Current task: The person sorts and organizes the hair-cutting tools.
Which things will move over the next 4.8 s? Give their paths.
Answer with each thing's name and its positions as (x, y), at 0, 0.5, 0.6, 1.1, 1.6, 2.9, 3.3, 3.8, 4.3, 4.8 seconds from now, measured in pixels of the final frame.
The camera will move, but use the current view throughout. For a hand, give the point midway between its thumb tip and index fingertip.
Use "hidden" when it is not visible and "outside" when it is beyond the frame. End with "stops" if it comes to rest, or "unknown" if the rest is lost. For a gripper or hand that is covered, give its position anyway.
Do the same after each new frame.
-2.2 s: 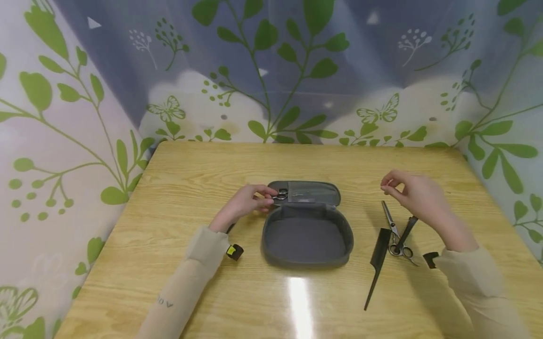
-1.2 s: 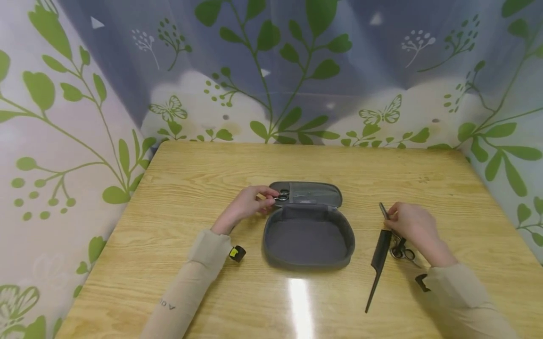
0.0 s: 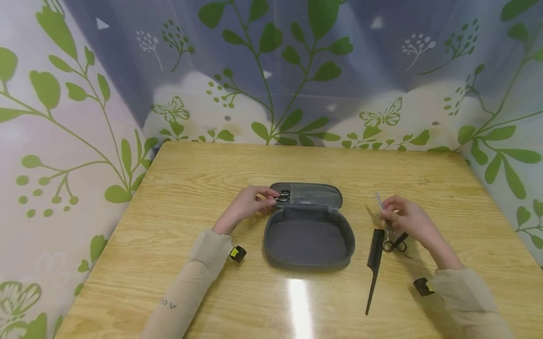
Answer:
silver hair scissors: (388, 224) (386, 208) (386, 202) (362, 178) (323, 181) (267, 166) (254, 178) (260, 184) (264, 185) (276, 186)
left hand: (277, 198) (276, 195) (274, 191) (294, 186) (305, 188) (248, 164) (237, 172) (242, 177) (249, 181) (263, 182)
right hand: (374, 209) (381, 191) (380, 185) (365, 165) (334, 171) (300, 167) (292, 178) (291, 186) (295, 179) (296, 179)

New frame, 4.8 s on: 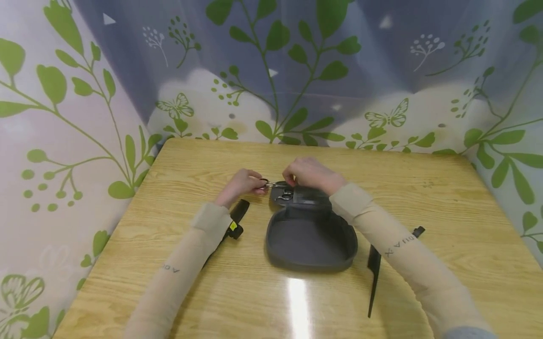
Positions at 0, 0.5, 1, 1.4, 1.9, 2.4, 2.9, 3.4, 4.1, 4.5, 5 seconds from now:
silver hair scissors: (279, 186) (282, 184) (282, 184) (283, 185) (284, 185) (285, 185) (286, 185) (286, 187) (291, 188) stops
left hand: (266, 181) (270, 182) (272, 183) (275, 184) (275, 184) (278, 184) (283, 184) (281, 184) (285, 187) (278, 180) (250, 167)
right hand: (300, 179) (300, 178) (300, 178) (297, 183) (294, 186) (294, 184) (293, 185) (293, 186) (303, 190) (322, 192) (335, 201)

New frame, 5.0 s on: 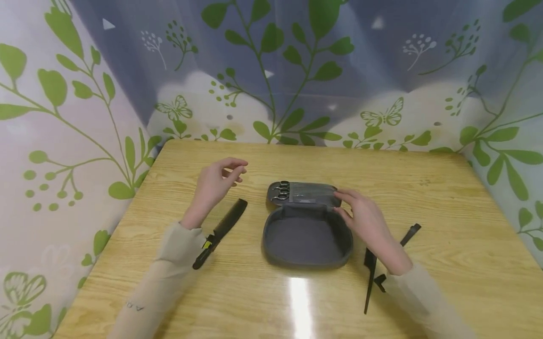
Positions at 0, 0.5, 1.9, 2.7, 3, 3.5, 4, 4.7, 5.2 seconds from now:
wide black handled comb: (223, 230) (223, 230) (224, 230) (244, 209) (279, 209) (298, 211) (306, 207) (314, 225) (310, 234)
left hand: (247, 167) (228, 198) (232, 219) (254, 197) (286, 199) (303, 205) (302, 203) (271, 208) (273, 214)
right hand: (331, 200) (334, 207) (335, 208) (332, 193) (321, 191) (321, 193) (333, 189) (338, 199) (331, 208)

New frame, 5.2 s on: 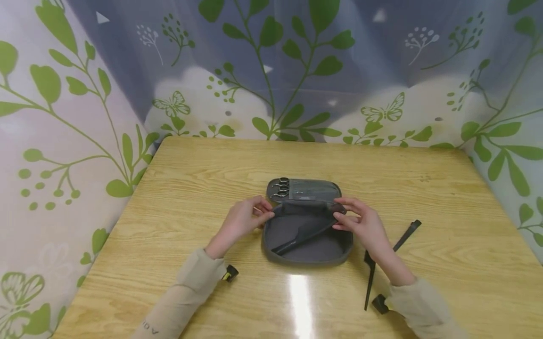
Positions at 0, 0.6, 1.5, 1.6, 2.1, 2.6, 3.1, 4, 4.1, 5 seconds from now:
left hand: (273, 211) (273, 211) (305, 220) (311, 225) (313, 226) (314, 231) (313, 231) (311, 227) (309, 222) (275, 208)
right hand: (331, 206) (332, 208) (338, 209) (340, 211) (345, 218) (348, 217) (348, 217) (347, 217) (350, 215) (415, 227)

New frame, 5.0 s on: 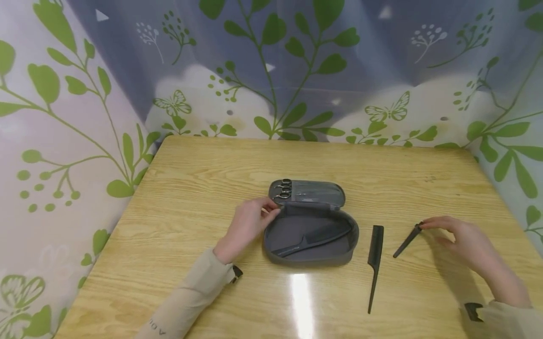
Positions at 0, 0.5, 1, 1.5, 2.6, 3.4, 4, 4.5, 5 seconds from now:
black hair clip: (408, 240) (409, 241) (410, 244) (411, 242) (334, 217) (319, 226) (318, 233) (311, 214) (305, 222)
left hand: (278, 209) (279, 208) (279, 208) (279, 208) (301, 207) (310, 225) (310, 231) (303, 214) (296, 219)
right hand: (420, 229) (411, 228) (409, 233) (410, 233) (344, 215) (323, 224) (323, 230) (343, 210) (343, 215)

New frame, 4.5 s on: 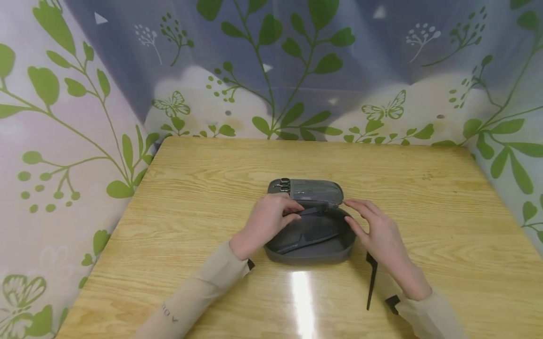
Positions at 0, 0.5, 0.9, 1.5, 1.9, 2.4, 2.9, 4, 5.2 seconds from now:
black hair clip: (309, 212) (303, 220) (303, 221) (304, 221) (298, 221) stops
black rat-tail comb: (372, 263) (372, 263) (372, 263) (372, 263) (372, 263) (372, 263) (373, 262) (363, 253) (358, 234)
left hand: (301, 213) (295, 217) (291, 217) (294, 216) (291, 206) (277, 208) (277, 208) (277, 208) (290, 205)
right hand: (341, 208) (341, 213) (341, 214) (343, 213) (352, 208) (366, 231) (365, 231) (384, 243) (378, 224)

